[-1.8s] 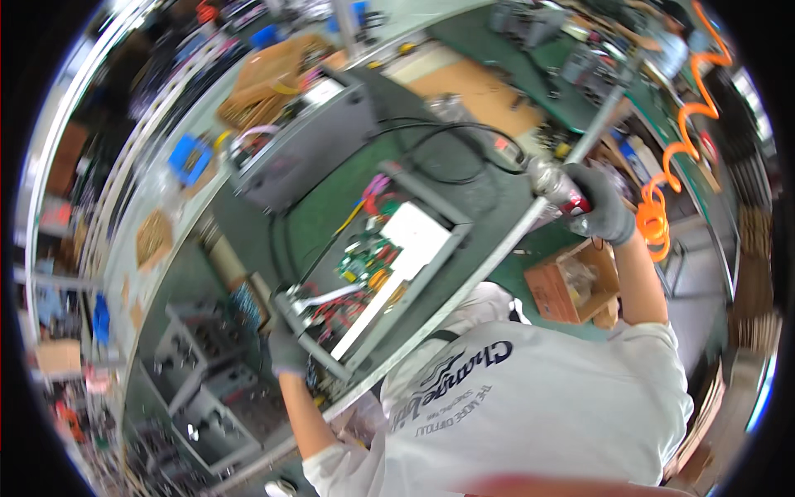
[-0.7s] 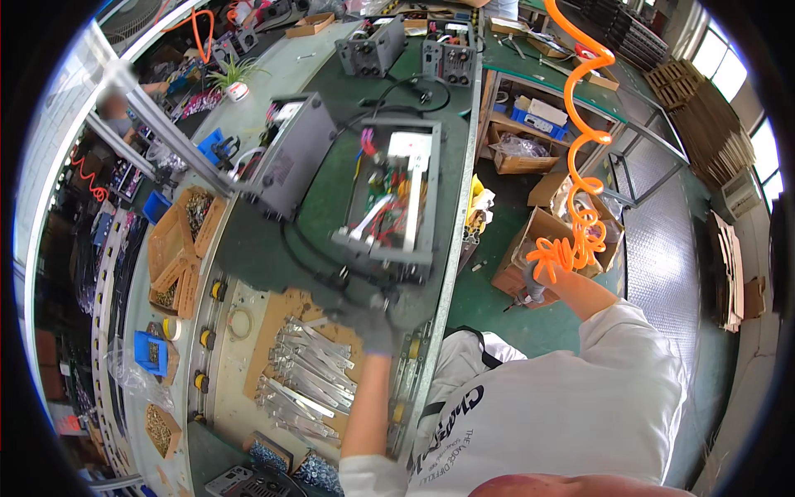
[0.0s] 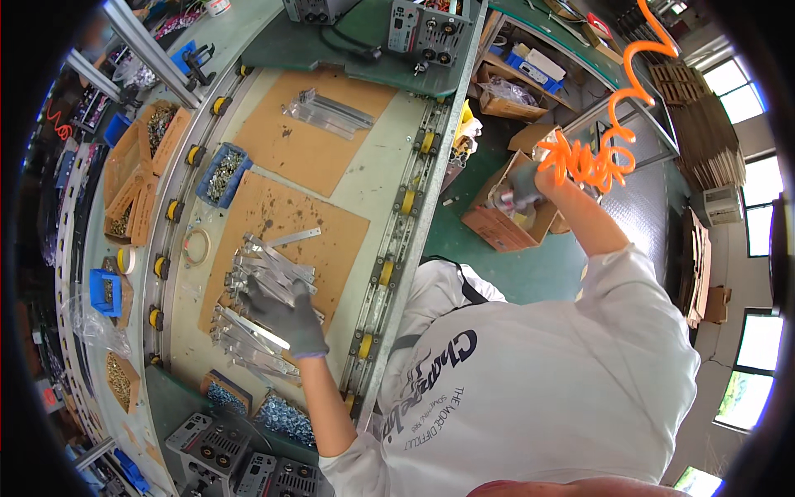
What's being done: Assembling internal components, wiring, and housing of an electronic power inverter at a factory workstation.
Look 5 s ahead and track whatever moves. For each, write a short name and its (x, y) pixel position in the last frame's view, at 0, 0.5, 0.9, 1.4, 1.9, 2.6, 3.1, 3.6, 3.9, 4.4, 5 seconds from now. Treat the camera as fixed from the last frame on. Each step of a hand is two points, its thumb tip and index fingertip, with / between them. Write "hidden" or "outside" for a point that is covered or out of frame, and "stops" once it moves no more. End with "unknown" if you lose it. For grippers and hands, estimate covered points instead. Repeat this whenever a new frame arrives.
pneumatic screwdriver: (506, 198) (489, 144) (465, 175) hidden hidden hidden hidden hidden hidden hidden hidden
green conveyor pallet: (180, 404) (180, 404) (180, 404) (247, 470) (246, 457) (250, 371) (255, 346) stops
gray open inverter chassis: (276, 480) (276, 480) (276, 480) outside outside (295, 363) (300, 345) (324, 363) (293, 443) (295, 400) (301, 398)
gray open inverter chassis: (207, 452) (207, 452) (207, 452) (205, 474) (209, 464) (200, 327) (195, 367) (195, 367) (195, 367) (195, 367) (174, 346)
left hand: (299, 283)/(249, 276) (283, 363)/(253, 365) (286, 360)/(257, 362) (298, 428)/(278, 434) (288, 415)/(282, 419) (392, 240)/(374, 236) (376, 331)/(351, 341) (421, 439)/(383, 430) (359, 432)/(326, 412) (239, 496)/(229, 491) (205, 346)/(182, 346)
right hand: (521, 206)/(522, 200) (486, 159)/(493, 151) (462, 165)/(462, 160) (379, 262)/(368, 260) (374, 262)/(366, 262) (373, 222)/(354, 217) (368, 224)/(356, 227) (293, 234)/(249, 224) (354, 495)/(275, 466) (363, 446)/(332, 444) (235, 346)/(207, 311)

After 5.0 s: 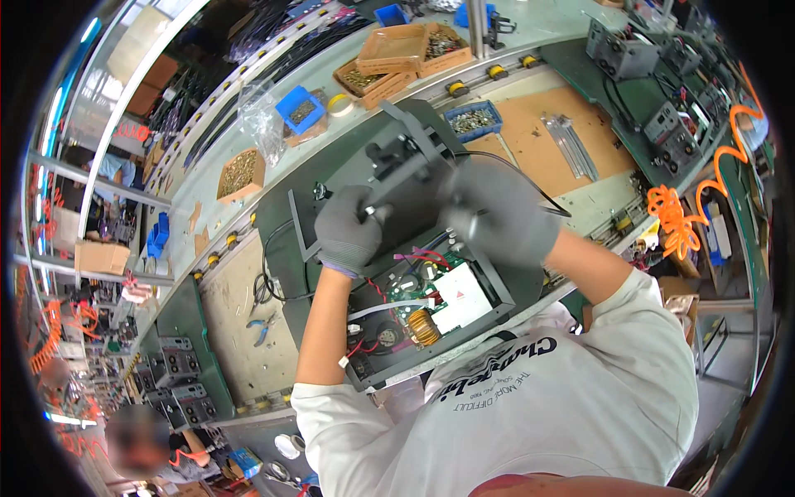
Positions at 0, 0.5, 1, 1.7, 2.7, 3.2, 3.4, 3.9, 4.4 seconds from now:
gray open inverter chassis: (422, 304) (422, 304) (422, 304) (422, 304) (423, 312) (417, 311) (422, 311) (422, 321) (423, 320)
gray open inverter chassis: (379, 186) (273, 138) (369, 166) stops
left hand: (386, 211)/(369, 195) (266, 223)/(254, 191) (345, 312)/(313, 293) (299, 322)/(277, 318) (326, 286)/(334, 272) (324, 308)/(341, 312) (343, 332)/(349, 328) (348, 341)/(354, 333) (348, 337)/(357, 332)
right hand: (448, 226)/(447, 190) (344, 176)/(348, 104) (364, 190)/(346, 179) (520, 204)/(516, 184) (484, 259)/(461, 224) (476, 245)/(476, 238) (488, 268)/(482, 259) (477, 273)/(481, 266) (487, 273)/(490, 265)

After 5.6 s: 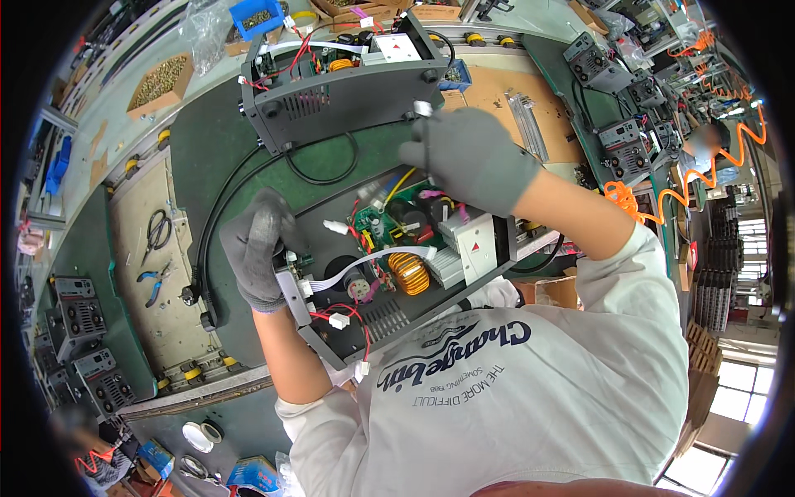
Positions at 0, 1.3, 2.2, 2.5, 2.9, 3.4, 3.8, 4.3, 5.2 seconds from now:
gray open inverter chassis: (391, 263) (380, 224) stops
left hand: (270, 213)/(293, 239) (405, 170)/(397, 166) (428, 133)/(418, 124) (427, 125)/(417, 116) (417, 109)/(413, 100) (407, 139)/(400, 142) (406, 137)/(401, 141) (408, 136)/(399, 142) (440, 171)/(435, 139)
right hand: (433, 167)/(417, 154) (414, 113)/(411, 110) (434, 102)/(434, 98) (447, 120)/(446, 112) (473, 152)/(480, 146) (470, 166)/(465, 145) (465, 154)/(468, 151) (466, 163)/(463, 148) (458, 129)/(457, 131)

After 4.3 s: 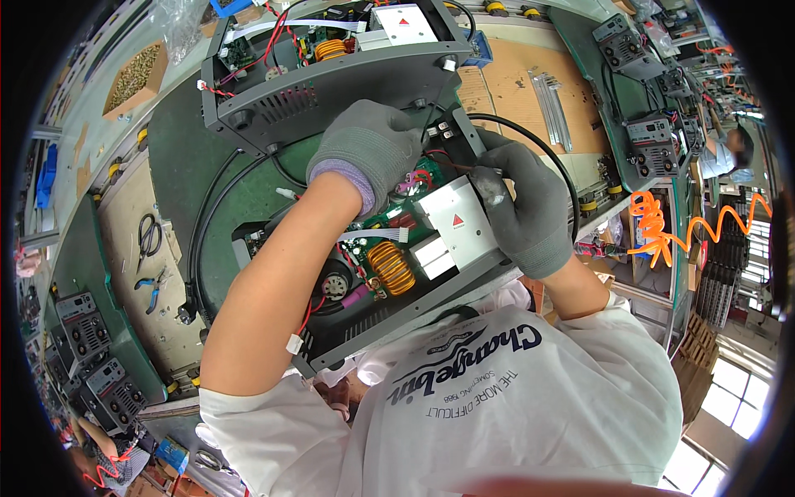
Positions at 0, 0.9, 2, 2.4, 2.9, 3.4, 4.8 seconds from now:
gray open inverter chassis: (383, 246) (387, 251) (380, 252) (379, 253) (379, 252) (378, 253) (367, 248)
left hand: (418, 137)/(407, 140) (457, 189)/(452, 146) (409, 152)/(397, 148) (405, 153)/(395, 146) (414, 149)/(397, 145) (416, 154)/(399, 148) (387, 175)/(385, 144)
right hand: (489, 180)/(487, 160) (484, 141)/(481, 139) (448, 179)/(461, 130) (446, 178)/(458, 129) (447, 173)/(457, 135) (448, 173)/(457, 140) (401, 152)/(384, 136)

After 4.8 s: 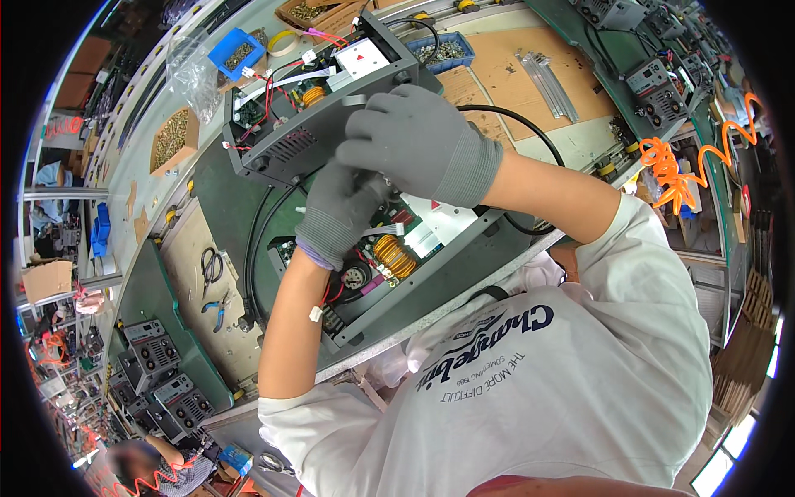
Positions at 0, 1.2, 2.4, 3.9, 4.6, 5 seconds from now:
left hand: (380, 180)/(375, 156) (398, 157)/(397, 149) (388, 155)/(383, 148) (402, 156)/(393, 150) (400, 158)/(393, 153) (404, 148)/(394, 145)
right hand: (379, 159)/(362, 151) (471, 169)/(450, 149) (453, 165)/(448, 156) (434, 153)/(444, 123) (433, 161)/(437, 137) (434, 157)/(437, 133)

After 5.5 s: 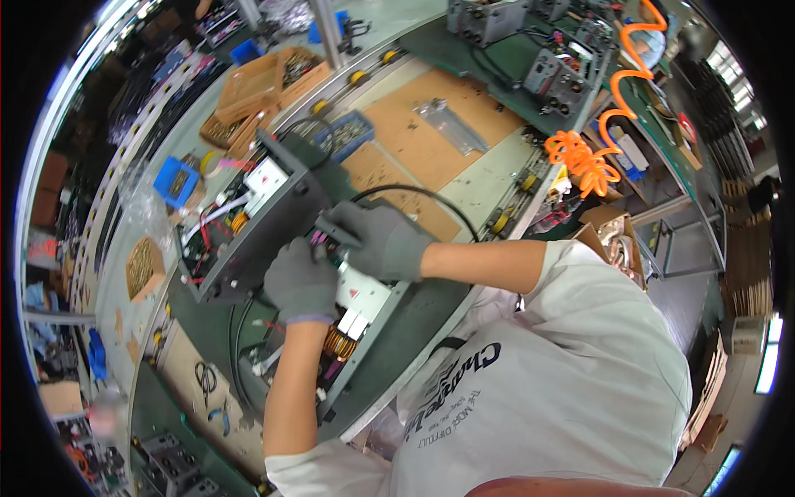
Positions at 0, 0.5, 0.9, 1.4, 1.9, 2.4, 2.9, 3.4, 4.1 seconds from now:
gray open inverter chassis: (333, 323) (351, 324) (356, 328) (364, 319) stops
left hand: (320, 246)/(306, 252) (315, 279)/(312, 260) (316, 356)/(287, 308) (311, 340)/(288, 317) (274, 342)/(281, 323) (258, 344)/(269, 322) (258, 344)/(267, 323) (253, 339)/(257, 313) (261, 353)/(261, 328)
right hand: (343, 248)/(330, 215) (397, 247)/(382, 214) (351, 285)/(334, 270) (292, 301)/(315, 309) (292, 305)/(307, 299) (333, 325)/(326, 317) (329, 327)/(323, 324) (324, 328)/(320, 321) (333, 362)/(338, 348)

